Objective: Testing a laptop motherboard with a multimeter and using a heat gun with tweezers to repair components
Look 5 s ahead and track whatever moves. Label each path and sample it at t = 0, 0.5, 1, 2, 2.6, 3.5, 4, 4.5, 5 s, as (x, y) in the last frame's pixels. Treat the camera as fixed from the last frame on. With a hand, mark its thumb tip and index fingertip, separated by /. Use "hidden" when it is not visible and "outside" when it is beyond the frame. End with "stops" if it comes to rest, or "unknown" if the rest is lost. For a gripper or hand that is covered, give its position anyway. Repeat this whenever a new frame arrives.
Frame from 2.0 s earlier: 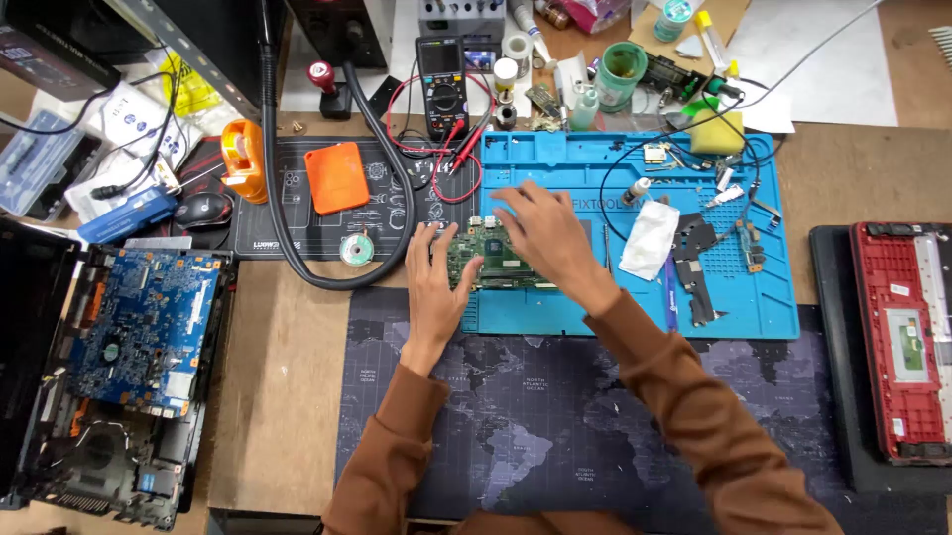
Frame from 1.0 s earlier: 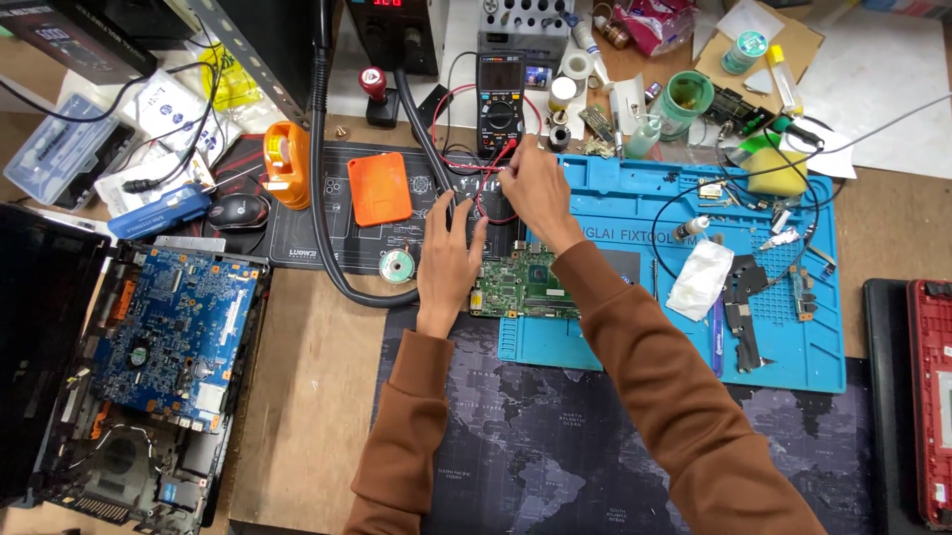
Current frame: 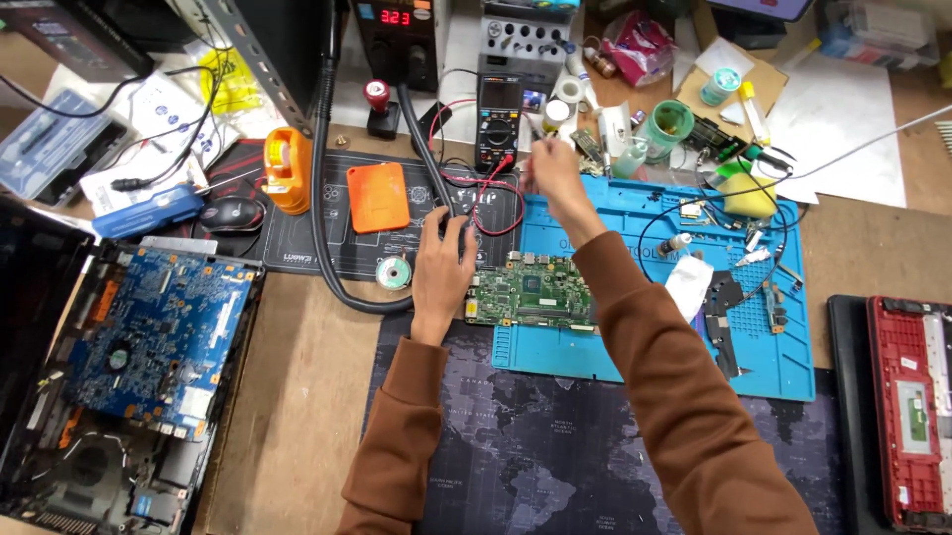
red multimeter probe: (535, 131) (500, 102) (464, 223) (631, 322) (664, 355) (557, 348) (553, 350) (659, 384) (686, 313)
black multimeter probe: hidden hidden (451, 218) (464, 327) (548, 363) (550, 334) (548, 332) (407, 297) (525, 293)
left hand: (471, 231)/(467, 220) (472, 232)/(467, 223) (470, 235)/(467, 239) (453, 329)/(449, 310) (559, 375)/(578, 353) (554, 340)/(545, 331) (566, 351)/(562, 350) (408, 294)/(412, 283) (526, 294)/(538, 287)
right hand: (536, 148)/(525, 151) (511, 140)/(501, 94) (486, 264)/(464, 221) (628, 319)/(618, 316) (668, 341)/(635, 347) (550, 360)/(556, 349) (543, 370)/(556, 359) (645, 350)/(624, 367) (653, 305)/(661, 302)

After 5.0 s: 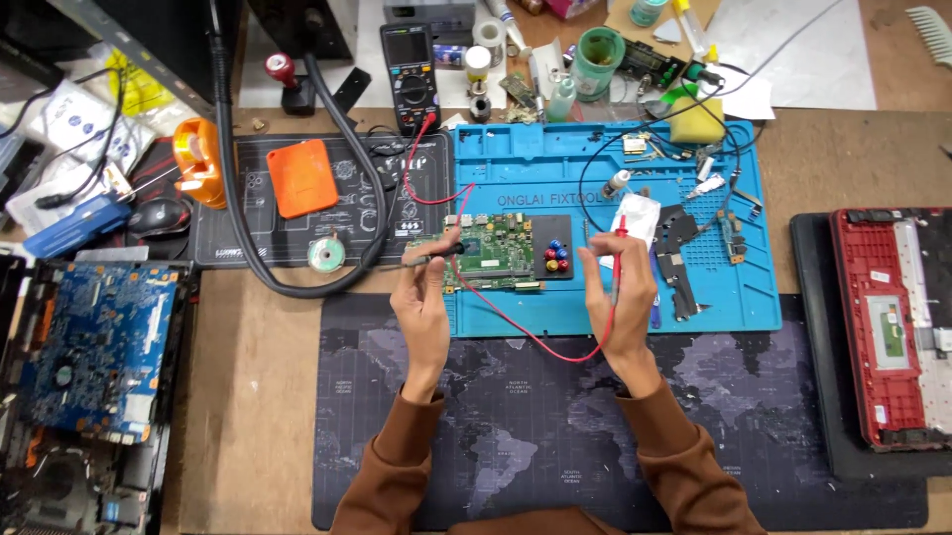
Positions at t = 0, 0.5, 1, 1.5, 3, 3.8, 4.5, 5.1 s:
red multimeter probe: (619, 253) (619, 246) (572, 252) (560, 245) (551, 241) (536, 242) stops
black multimeter probe: (437, 254) (474, 233) (475, 242) (479, 244) (460, 243) (461, 246) (472, 247) (472, 247)
left hand: (438, 255)/(451, 246) (479, 235)/(487, 221) (485, 240)/(490, 232) (485, 243)/(492, 235) (470, 242)/(475, 234) (475, 242)/(481, 235) (484, 244)/(488, 237) (485, 243)/(489, 237)
right hand: (584, 249)/(592, 245) (605, 275)/(598, 257) (557, 247)/(558, 228) (533, 238)/(535, 235) (538, 237)/(531, 235) (520, 240)/(517, 238) stops

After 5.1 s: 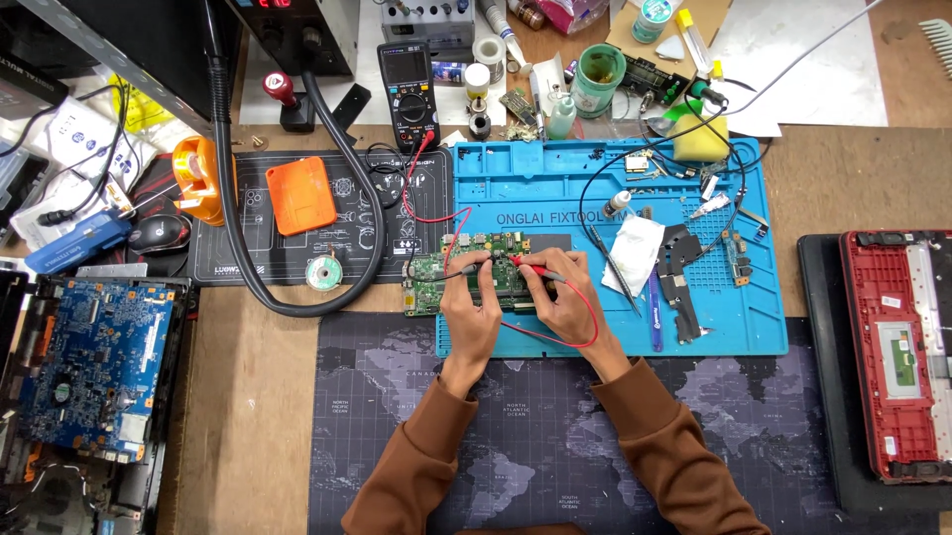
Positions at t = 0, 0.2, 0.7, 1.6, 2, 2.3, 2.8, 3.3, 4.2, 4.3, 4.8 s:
red multimeter probe: (538, 269) (537, 267) (537, 268) (567, 254) (567, 256) (563, 256) (564, 256) (566, 257) (558, 259) stops
black multimeter probe: (470, 267) (470, 268) (472, 267) (495, 271) (496, 269) (495, 268) (496, 269) (493, 268) (480, 269) stops
left hand: (483, 264)/(487, 258) (484, 264)/(488, 257) (487, 263)/(491, 256) (507, 269)/(510, 259) (508, 266)/(512, 256) (504, 266)/(512, 254) (506, 264)/(518, 255) (500, 266)/(509, 258) (489, 266)/(495, 257) (489, 265)/(494, 257) (496, 267)/(502, 262)
right hand: (522, 265)/(518, 265) (521, 263)/(517, 263) (523, 263)/(518, 265) (557, 246)/(553, 255) (557, 246)/(552, 256) (554, 247)/(551, 257) (552, 247)/(549, 257) (560, 247)/(556, 259) (549, 252)/(549, 261) (541, 254)/(544, 260) (542, 251)/(540, 255)

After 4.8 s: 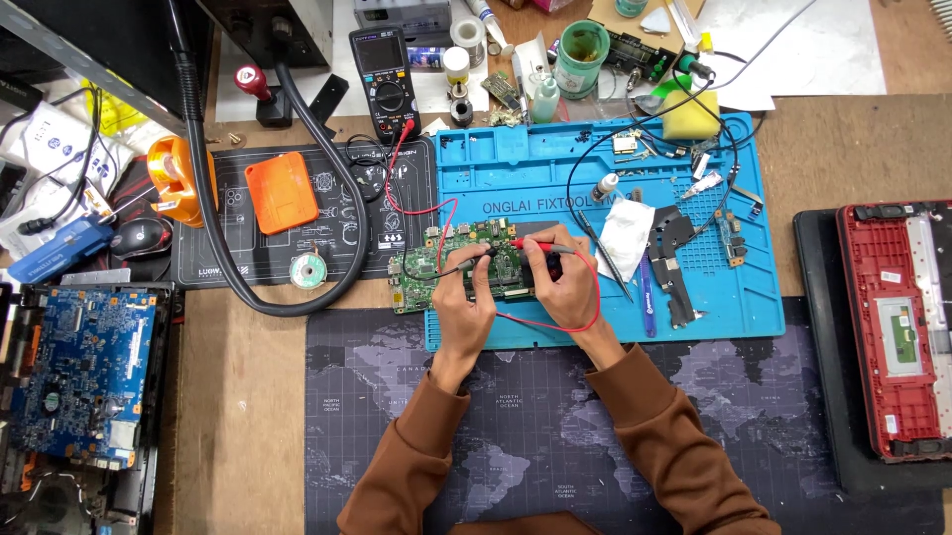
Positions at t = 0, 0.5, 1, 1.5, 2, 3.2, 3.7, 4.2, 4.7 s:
red multimeter probe: (541, 247) (539, 246) (542, 246) (541, 245) (546, 245) (456, 268) (461, 276) (425, 254) (417, 247)
black multimeter probe: (470, 260) (472, 261) (474, 261) (474, 260) (427, 264) (359, 288) (365, 288) stops
left hand: (481, 257)/(487, 252) (483, 257)/(489, 250) (484, 256)/(490, 249) (482, 256)/(491, 248) (436, 258)/(441, 250) (373, 281)/(381, 278) stops
right hand: (528, 239)/(526, 243) (525, 241)/(525, 246) (529, 240)/(527, 245) (528, 240)/(527, 246) (537, 241)/(535, 245) (441, 262)/(443, 271) (448, 266)/(449, 277) (404, 254)/(411, 259) (398, 246)/(409, 257)

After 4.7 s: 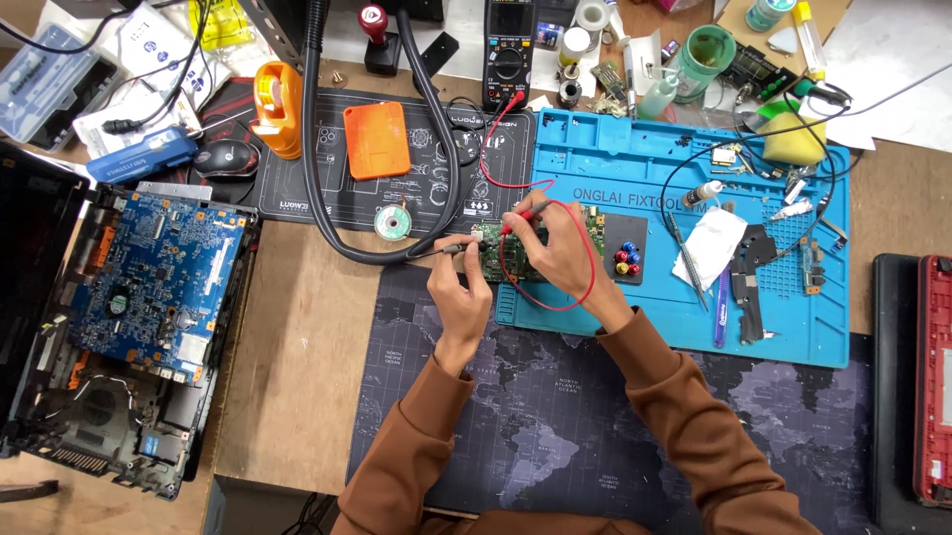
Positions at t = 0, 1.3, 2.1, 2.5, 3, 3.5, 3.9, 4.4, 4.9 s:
red multimeter probe: (522, 217) (538, 242) (525, 247) (521, 236) (529, 248) (563, 280) (693, 284) (735, 281) (606, 278)
black multimeter probe: (458, 248) (450, 255) (456, 279) (461, 280) (458, 278) (477, 285) stops
left hand: (469, 244)/(478, 243) (460, 250)/(468, 249) (467, 273)/(473, 270) (472, 274)/(478, 274) (469, 273)/(474, 272) (488, 280)/(495, 275) (493, 279)/(500, 274) (491, 283)/(496, 272) (488, 275)/(494, 272)
right hand: (505, 212)/(511, 225) (523, 240)/(519, 244) (505, 249)/(508, 255) (504, 238)/(506, 249) (508, 250)/(510, 255) (550, 273)/(551, 281) (670, 264)/(658, 270) (725, 269)/(714, 284) (585, 279)/(586, 275)

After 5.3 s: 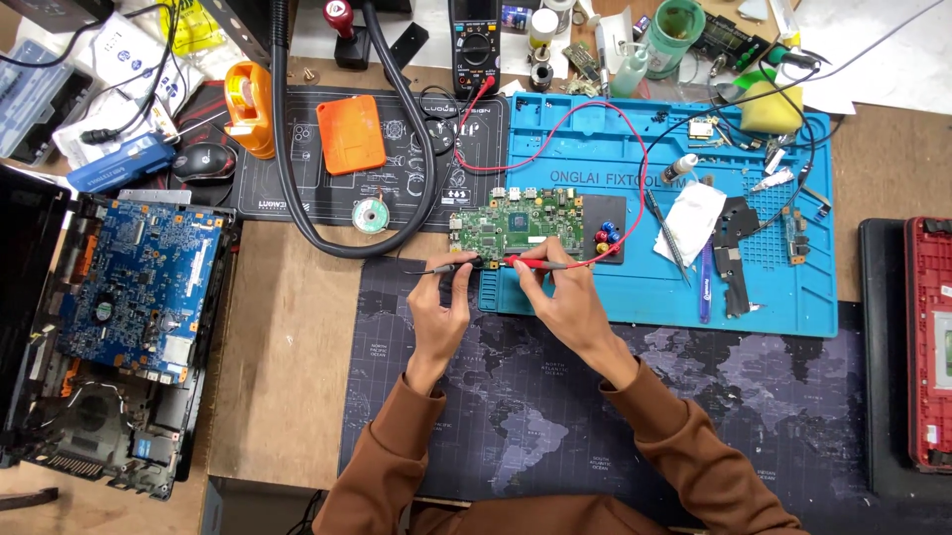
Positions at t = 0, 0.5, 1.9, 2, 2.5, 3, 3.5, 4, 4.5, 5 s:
green laptop motherboard: (516, 227) (516, 227) (516, 227) (516, 227) (519, 229) (531, 229) (612, 172) (549, 198) (532, 219) (529, 218)
red multimeter probe: (535, 263) (532, 259) (328, 227) (339, 235) stops
black multimeter probe: (454, 266) (453, 266) (324, 252) (325, 251) (329, 244) stops
left hand: (464, 263)/(472, 258) (466, 262)/(471, 260) (357, 222)/(288, 188) (370, 225)/(311, 188) (473, 256)/(461, 223) (457, 240)/(460, 220) (487, 241)/(482, 211) (474, 248)/(473, 232) (464, 251)/(463, 240) (467, 253)/(458, 239)
right hand: (517, 266)/(523, 265) (513, 265)/(520, 264) (467, 296)/(461, 280) (480, 288)/(475, 268) (491, 274)/(488, 265) (475, 275)/(488, 254) (696, 182)/(695, 171) (618, 230)/(627, 221) (585, 258)/(605, 264) (577, 259)/(597, 272)

